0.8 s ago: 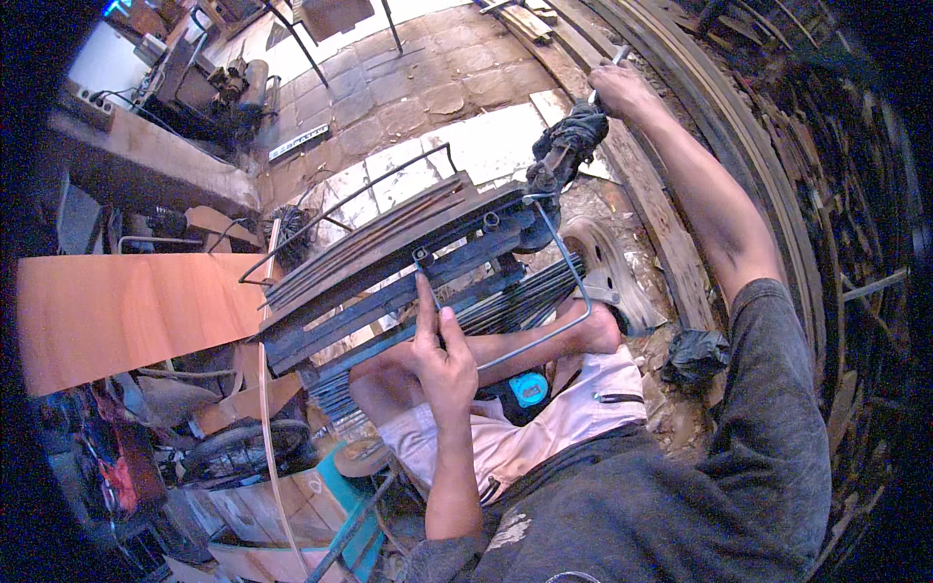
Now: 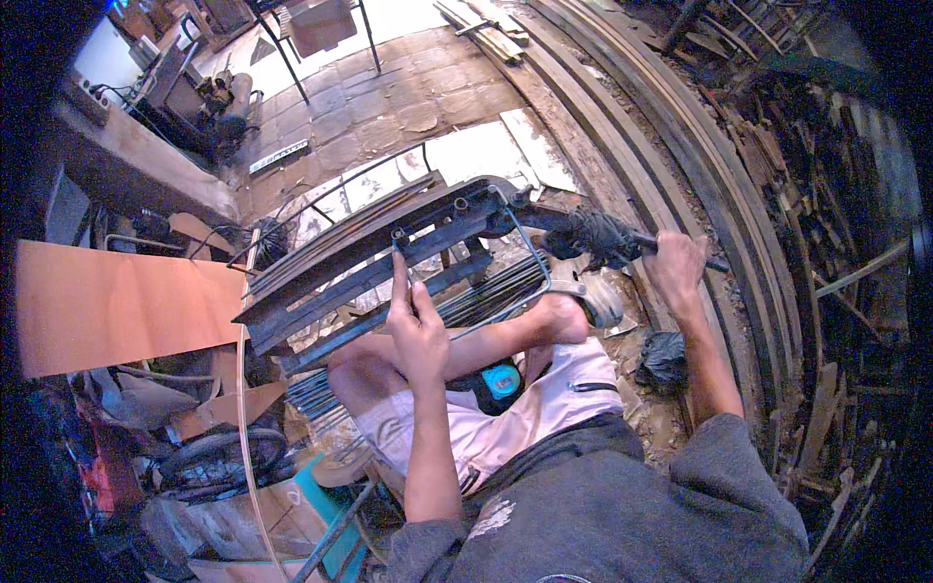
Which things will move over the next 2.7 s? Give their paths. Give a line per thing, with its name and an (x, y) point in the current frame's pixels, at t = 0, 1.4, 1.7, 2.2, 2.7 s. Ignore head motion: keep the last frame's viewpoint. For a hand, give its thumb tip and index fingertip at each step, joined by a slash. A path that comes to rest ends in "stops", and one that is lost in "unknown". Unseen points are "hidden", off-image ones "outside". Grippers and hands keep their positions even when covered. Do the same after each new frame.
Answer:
metal rod bent into a square loop: (534, 254) (490, 135) (516, 288) (513, 304) (489, 331)
cloth-wrapped metal bender lever: (605, 238) (616, 218) stops
left hand: (419, 287)/(395, 254) (423, 140)/(430, 145) (485, 334)/(424, 302) (401, 385)/(398, 366) (411, 377)/(417, 353)
right hand: (656, 246)/(663, 248) (541, 114)/(532, 123) (602, 283)/(599, 274) (567, 320)/(554, 311) (558, 329)/(540, 323)

